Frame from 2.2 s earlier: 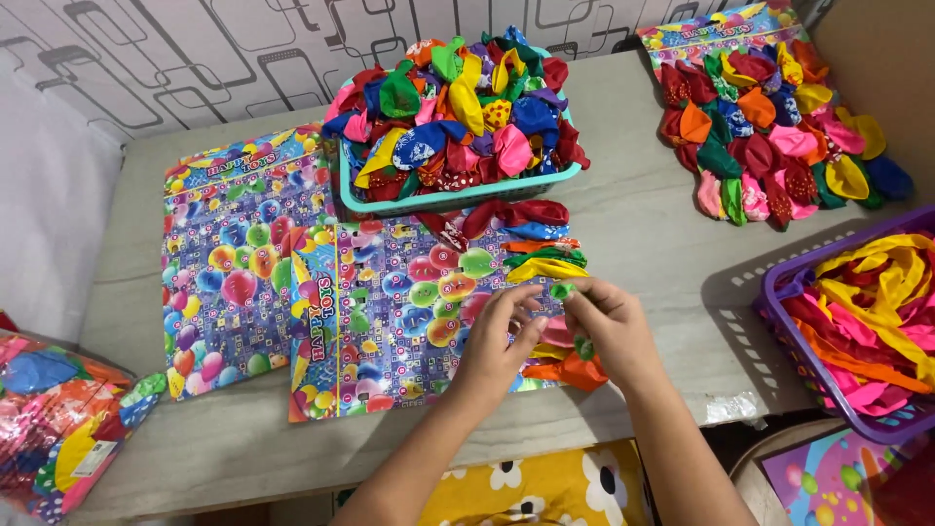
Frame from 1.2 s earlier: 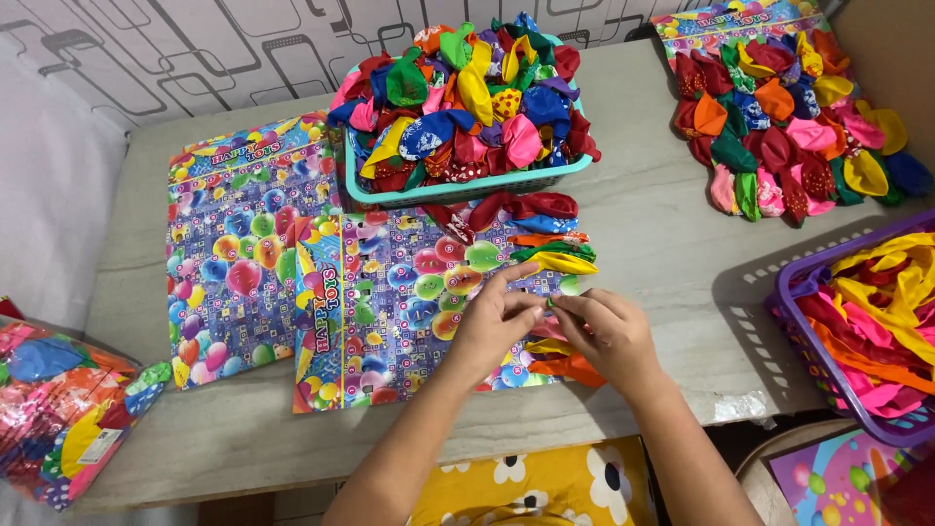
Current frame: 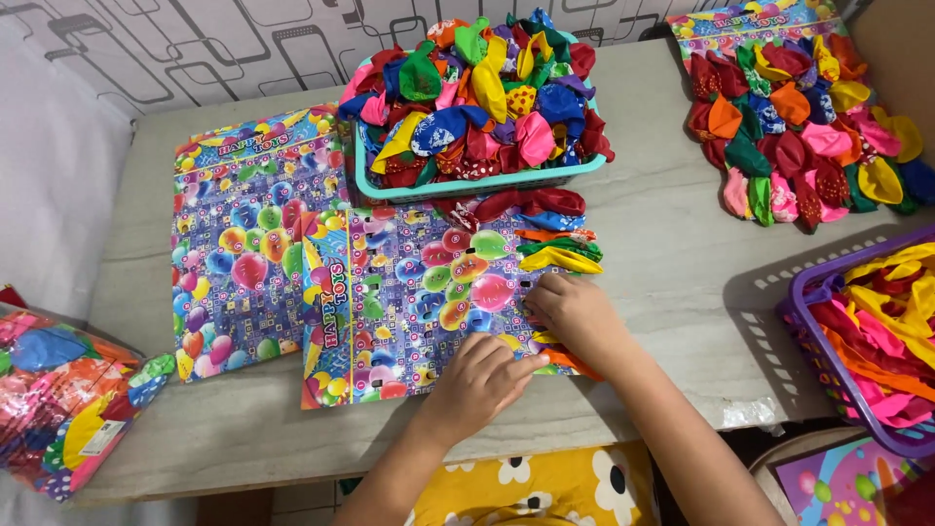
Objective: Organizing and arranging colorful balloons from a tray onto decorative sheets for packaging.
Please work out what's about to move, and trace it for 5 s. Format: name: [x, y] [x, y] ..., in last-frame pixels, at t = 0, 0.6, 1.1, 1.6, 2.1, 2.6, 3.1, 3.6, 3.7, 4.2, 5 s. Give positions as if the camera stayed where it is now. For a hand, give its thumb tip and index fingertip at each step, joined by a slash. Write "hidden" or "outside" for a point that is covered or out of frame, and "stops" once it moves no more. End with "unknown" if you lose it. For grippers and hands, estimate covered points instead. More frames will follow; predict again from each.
light green patterned balloon: hidden hidden hidden hidden [568, 298] [544, 296] stops
left hand: [523, 375]/[543, 356] [523, 375]/[538, 356] [522, 378]/[536, 357] [521, 377]/[535, 358] [522, 392]/[537, 366] [515, 337]/[504, 292] [517, 335]/[496, 284] [525, 341]/[496, 286] stops
right hand: [527, 307]/[530, 299] [527, 313]/[523, 303] [525, 312]/[528, 307] [528, 314]/[521, 304] [605, 295]/[596, 275] [560, 369]/[577, 320] [547, 359]/[580, 303] [537, 354]/[570, 301] [562, 336]/[587, 293] [580, 296]/[570, 284] [550, 217]/[539, 201]

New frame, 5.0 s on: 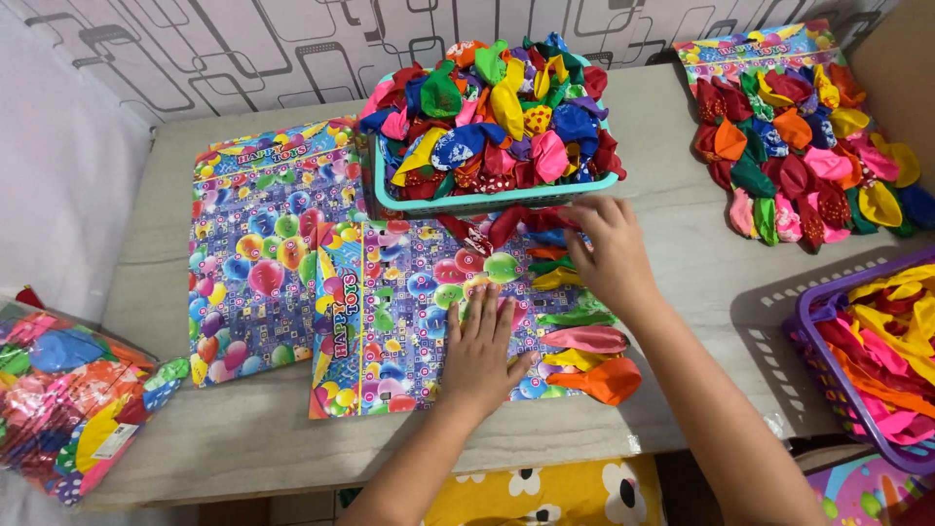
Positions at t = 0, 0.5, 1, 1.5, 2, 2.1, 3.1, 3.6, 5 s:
purple balloon: hidden hidden [626, 220] [552, 280] [548, 290] [547, 289] [538, 291] hidden hidden
left hand: [539, 351]/[511, 301] [534, 350]/[510, 299] [531, 346]/[511, 299] [548, 286]/[548, 261] [539, 297]/[540, 287] [539, 296]/[539, 285] [519, 299]/[524, 283] [517, 305]/[519, 275] [537, 389]/[541, 381]
right hand: [568, 231]/[558, 215] [527, 152]/[528, 143] [649, 181]/[658, 189] [559, 288]/[557, 275] [547, 290]/[540, 277] [547, 291]/[540, 280] [555, 289]/[551, 289] [542, 297]/[542, 297] [542, 302]/[538, 294]

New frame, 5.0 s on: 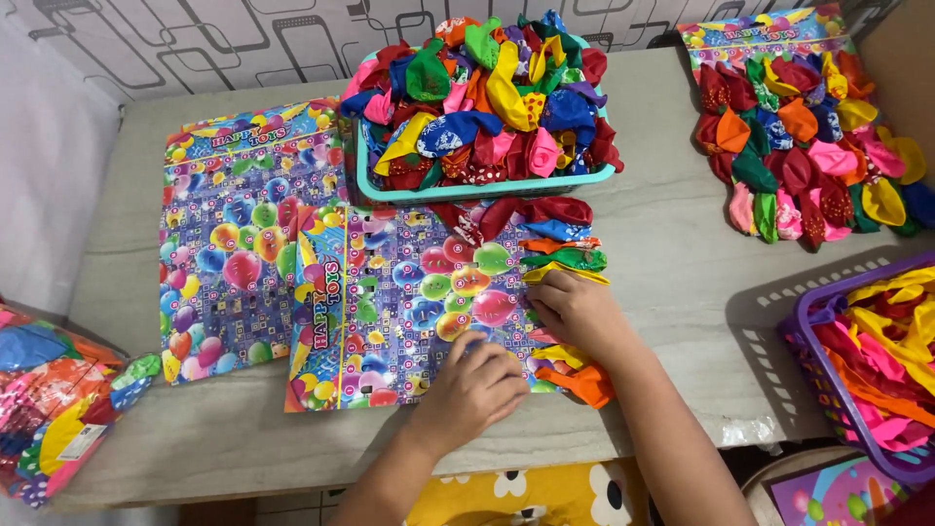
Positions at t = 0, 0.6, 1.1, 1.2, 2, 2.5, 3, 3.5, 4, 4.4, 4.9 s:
red balloon with white print: [462, 224] [462, 224] [462, 224] [462, 224] [462, 224] [462, 224] [462, 224] [462, 224] [462, 224] [436, 244] [434, 233]
plain dark red balloon: [498, 215] [498, 215] [498, 215] [498, 215] [498, 215] [498, 215] [498, 215] [498, 215] [498, 215] [488, 245] [544, 123]
partly filled Happy Toys balloon sheet: [430, 307] [423, 305] [423, 305] [422, 305] [421, 306] [437, 304] [433, 304] [434, 304] [435, 333] stops
left hand: [524, 395]/[528, 387] [519, 389]/[525, 387] [521, 388]/[524, 386] [521, 389]/[521, 385] [518, 388]/[517, 385] [532, 396]/[533, 359] [520, 373]/[518, 336] [523, 367]/[515, 316] [532, 397]/[519, 342] [476, 308]/[476, 284] [448, 274]/[466, 257]
right hand: [531, 302]/[528, 293] [527, 310]/[523, 300] [534, 312]/[523, 304] [536, 313]/[525, 307] [525, 320]/[518, 310] [555, 311]/[553, 295] [585, 305]/[591, 294] [544, 311]/[546, 256] [548, 274]/[540, 259] [512, 241]/[513, 234] [577, 118]/[597, 70]

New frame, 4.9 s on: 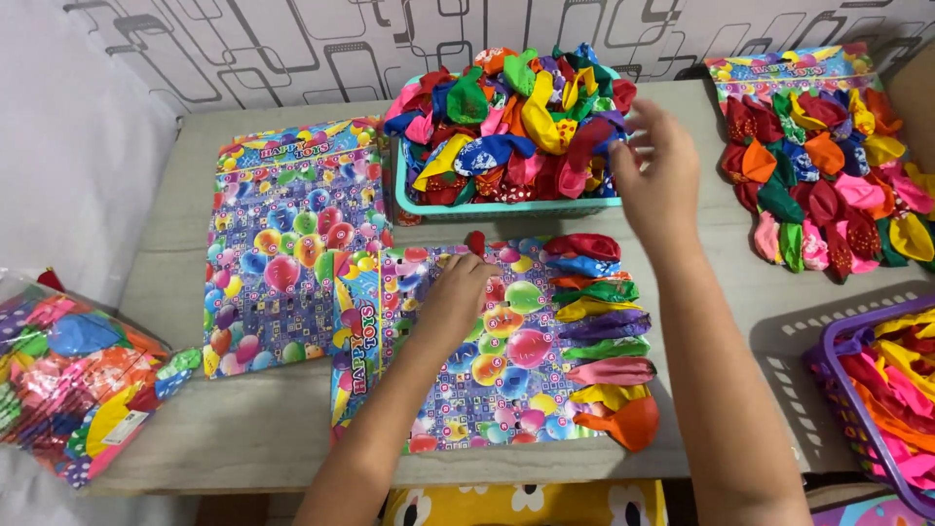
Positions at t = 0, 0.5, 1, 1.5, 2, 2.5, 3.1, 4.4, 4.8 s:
red balloon with white print: [478, 248] [541, 250] [544, 228] [514, 249] [499, 248] [498, 247] [509, 229] [510, 233] [517, 235]
plain dark red balloon: [583, 150] [552, 136] stops
left hand: [481, 288]/[499, 273] [538, 302]/[552, 274] [501, 257]/[505, 238] [515, 272]/[512, 269] [501, 258]/[505, 260] [495, 254]/[501, 260] [466, 239]/[469, 234] [466, 240]/[473, 236] [474, 251]/[479, 231]
right hand: [615, 146]/[636, 104] [531, 220]/[520, 220] [543, 242]/[541, 261] [517, 277]/[507, 271] [510, 264]/[507, 260] [509, 262]/[506, 260] [519, 248]/[518, 248] stops

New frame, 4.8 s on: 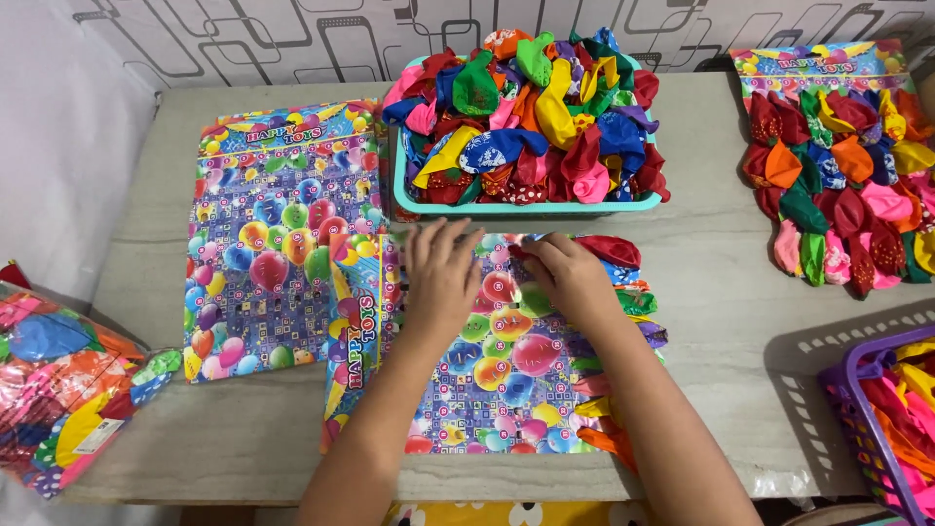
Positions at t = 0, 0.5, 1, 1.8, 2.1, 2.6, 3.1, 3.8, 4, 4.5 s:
red balloon with white print: [526, 247] [529, 239] [529, 239] [529, 239] [529, 239] [529, 239] [560, 233] stops
pink balloon: [590, 181] [590, 181] [601, 189] [551, 288] [499, 265] [510, 278] [496, 286] [505, 275] [508, 278] [501, 274]
left hand: [477, 258]/[483, 236] [514, 329]/[498, 271] [519, 321]/[502, 265] [519, 284]/[522, 253] [480, 256]/[480, 254] [517, 292]/[514, 277] [492, 274]/[491, 262] [507, 285]/[494, 254] [503, 280]/[492, 255] [503, 275]/[490, 249]
right hand: [530, 257]/[521, 249] [560, 223]/[572, 199] [612, 215]/[610, 195] [539, 260]/[534, 246] [518, 284]/[521, 265] [518, 283]/[520, 254] [541, 253]/[537, 244] [509, 283]/[502, 269] [509, 278]/[503, 266] [509, 284]/[510, 281]

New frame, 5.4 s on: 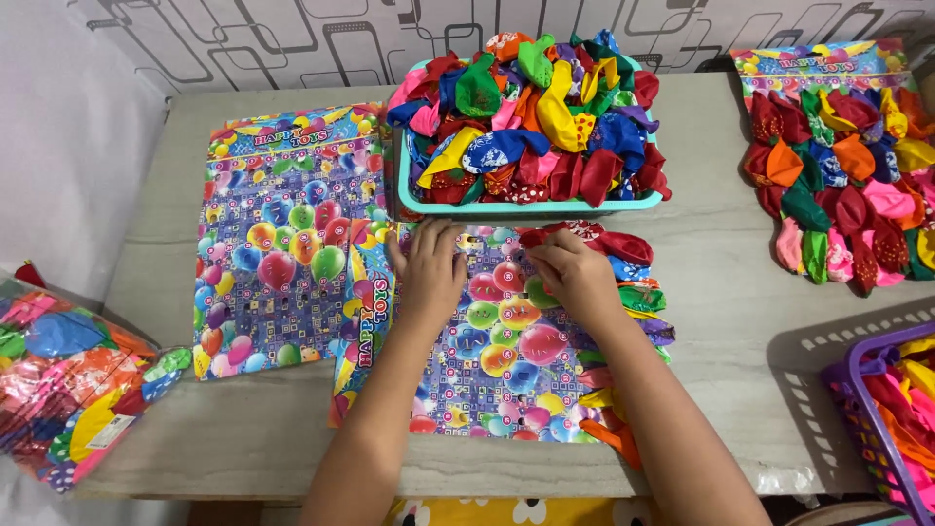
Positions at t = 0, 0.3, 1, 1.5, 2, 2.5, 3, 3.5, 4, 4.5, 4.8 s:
pink balloon: hidden hidden hidden hidden hidden hidden hidden [523, 267] [553, 262] [575, 257] [572, 251]
left hand: [461, 255]/[460, 229] [462, 243]/[467, 236] [461, 241]/[466, 238] [461, 244]/[467, 246] [462, 243]/[465, 243] [461, 243]/[464, 244] [458, 243]/[463, 244] [457, 243]/[463, 242] [515, 308]/[509, 269] [537, 324]/[515, 265] [530, 317]/[511, 262]
right hand: [533, 258]/[530, 255] [525, 264]/[523, 262] [522, 263]/[520, 255] [517, 272]/[517, 269] [515, 268]/[519, 268] [517, 268]/[518, 268] [525, 281]/[517, 267] [530, 283]/[525, 267] [574, 267]/[569, 257] [603, 257]/[600, 248] [645, 216]/[636, 211]

